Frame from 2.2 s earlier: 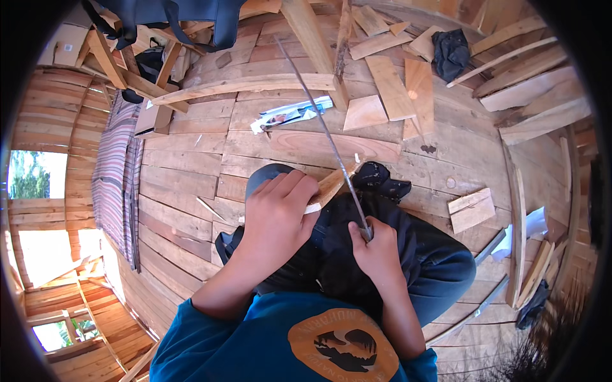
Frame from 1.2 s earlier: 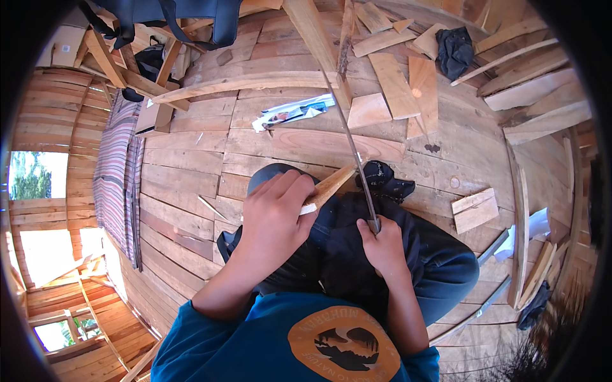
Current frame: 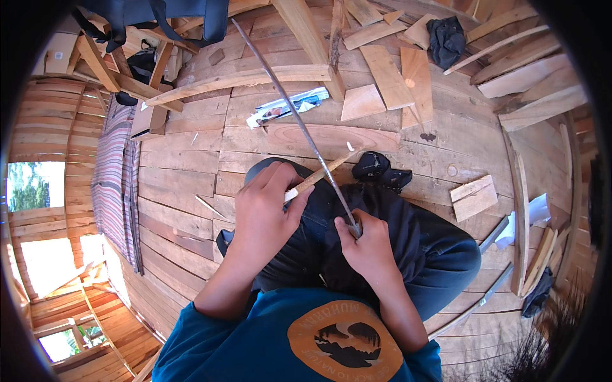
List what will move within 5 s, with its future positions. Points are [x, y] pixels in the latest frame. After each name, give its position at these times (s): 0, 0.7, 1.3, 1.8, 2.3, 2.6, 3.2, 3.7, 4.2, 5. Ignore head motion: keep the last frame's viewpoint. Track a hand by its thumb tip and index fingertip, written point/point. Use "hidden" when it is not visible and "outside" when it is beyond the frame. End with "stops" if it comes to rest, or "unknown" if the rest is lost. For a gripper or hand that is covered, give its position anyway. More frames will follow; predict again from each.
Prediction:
machete with wooden handle: [311, 143] [321, 146] [327, 146] [323, 154] [343, 153] [326, 147] [327, 155] [342, 157] [344, 156] [331, 161]
right hand: [338, 219]/[350, 232] [342, 224]/[354, 235] [345, 215]/[354, 227] [344, 217]/[355, 228] [358, 215]/[365, 224] [350, 220]/[360, 232] [348, 224]/[359, 234] [359, 216]/[368, 226] [359, 219]/[370, 229] [348, 230]/[362, 240]

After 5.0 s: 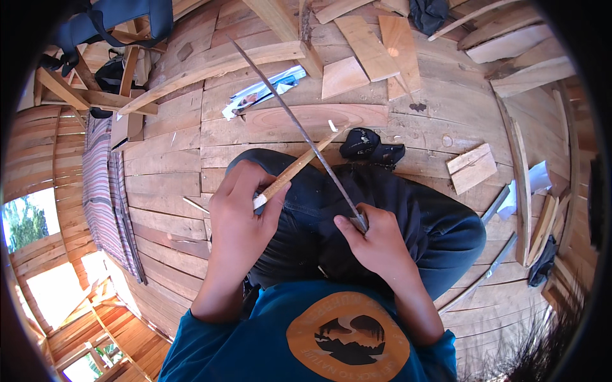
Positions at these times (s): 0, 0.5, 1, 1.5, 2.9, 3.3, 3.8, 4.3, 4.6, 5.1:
machete with wooden handle: [312, 145] [289, 145] [299, 140] [272, 141] [313, 133] [288, 140] [282, 139] [297, 139] [302, 150] [309, 140]
flat wooden board with rough edge: [296, 167] [296, 171] [300, 171] [285, 172] [304, 174] [295, 176] [300, 183] [309, 188] [308, 185] [312, 183]
left hand: [283, 184]/[268, 186] [282, 188]/[268, 192] [284, 189]/[270, 193] [274, 185]/[256, 189] [286, 202]/[272, 190] [274, 200]/[260, 186] [288, 210]/[273, 198] [299, 215]/[286, 205] [296, 209]/[286, 196] [301, 216]/[292, 203]
right hand: [339, 220]/[356, 228] [330, 214]/[343, 221] [338, 209]/[350, 219] [327, 204]/[338, 211] [331, 202]/[343, 214] [317, 209]/[330, 221] [322, 217]/[334, 224] [336, 212]/[347, 221] [330, 225]/[344, 236] [343, 216]/[356, 228]

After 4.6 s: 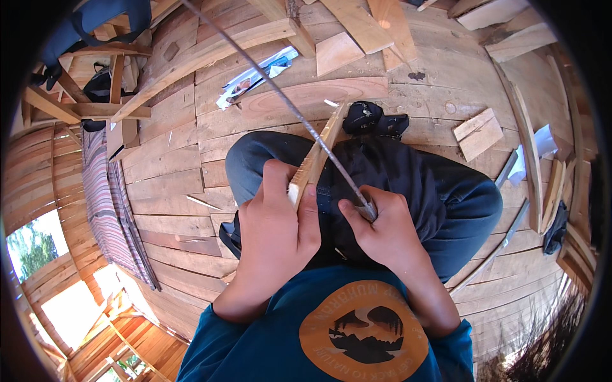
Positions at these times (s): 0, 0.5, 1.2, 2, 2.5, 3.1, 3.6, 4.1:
machete with wooden handle: [305, 124] [311, 115] [286, 122] [283, 129] [350, 111] [433, 148] [439, 152] [438, 152]
flat wooden board with rough edge: [317, 156] [321, 154] [314, 153] [312, 164] [316, 155] [309, 128] [321, 117] [319, 98]
left hand: [307, 184]/[294, 170] [313, 191]/[302, 176] [301, 193]/[289, 177] [301, 197]/[289, 182] [299, 190]/[292, 178] [265, 182]/[295, 160] [282, 159]/[301, 142] [288, 120]/[294, 96]
right hand: [344, 201]/[359, 211] [356, 190]/[371, 202] [342, 199]/[358, 206] [348, 187]/[361, 196] [378, 178]/[389, 184] [417, 209]/[421, 207] [420, 200]/[422, 192] [421, 195]/[421, 189]

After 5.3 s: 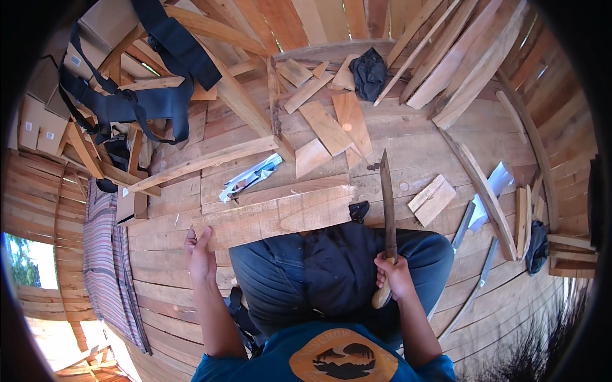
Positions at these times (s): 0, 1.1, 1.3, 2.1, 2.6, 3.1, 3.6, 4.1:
machete with wooden handle: [389, 227] [460, 151] [434, 127] [415, 136] [405, 177] [385, 198] [335, 212] [328, 204]
flat wooden board with rough edge: [279, 216] [380, 177] [360, 164] [353, 164] [301, 198] [292, 179] [306, 180] [318, 190]
left hand: [207, 227]/[201, 218] [295, 225]/[275, 193] [323, 198]/[307, 149] [278, 220]/[293, 215] [265, 219]/[270, 212] [241, 176]/[249, 162] [286, 191]/[278, 163] [297, 214]/[302, 192]
right hand: [375, 259]/[380, 258] [406, 177]/[421, 182] [380, 164]/[399, 162] [396, 140]/[401, 144] [390, 189]/[392, 192] [370, 240]/[379, 235] [333, 274]/[345, 268] [335, 259]/[344, 265]

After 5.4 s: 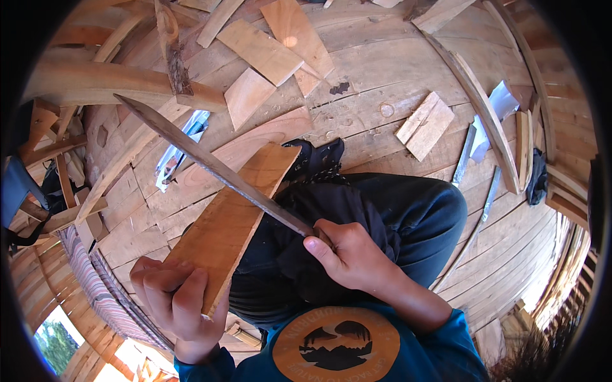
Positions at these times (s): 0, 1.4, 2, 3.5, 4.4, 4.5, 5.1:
machete with wooden handle: [239, 185] [264, 185] [283, 173] [274, 189] [299, 168] [298, 172] [257, 187]
flat wooden board with rough edge: [229, 218] [221, 219] [217, 217] [223, 223] stops
left hand: [226, 271]/[203, 273] [220, 261]/[189, 266] [216, 251]/[183, 261] [222, 253]/[188, 261] [228, 260]/[192, 266] [224, 257]/[188, 265] [221, 248]/[183, 258]
right hand: [304, 240]/[325, 247] [324, 243]/[344, 254] [342, 227]/[360, 241] [328, 252]/[345, 264] [334, 219]/[347, 237] [332, 224]/[347, 241] [313, 247]/[330, 259]

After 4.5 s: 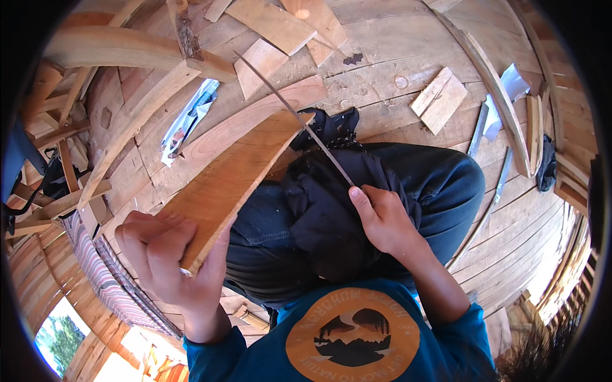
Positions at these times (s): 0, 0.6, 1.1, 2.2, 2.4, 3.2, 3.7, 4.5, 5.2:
machete with wooden handle: [312, 135] [269, 147] [280, 143] [275, 141] [266, 146] [264, 144] [271, 145] [313, 129] [298, 130]
flat wooden board with rough edge: [232, 180] [234, 177] [236, 181] [226, 175] [228, 178] [224, 176] [226, 176] [232, 173] [248, 186]
left hand: [233, 219]/[192, 226] [230, 209]/[185, 217] [232, 205]/[191, 216] [215, 199]/[177, 212] [216, 204]/[178, 217] [214, 204]/[175, 218] [217, 207]/[177, 220] [215, 205]/[177, 220] [243, 217]/[213, 224]
right hand: [349, 189]/[364, 210] [330, 210]/[347, 227] [336, 203]/[351, 220] [330, 199]/[348, 215] [321, 206]/[336, 218] [319, 205]/[332, 221] [328, 201]/[342, 215] [343, 174]/[354, 192] [340, 192]/[353, 209]

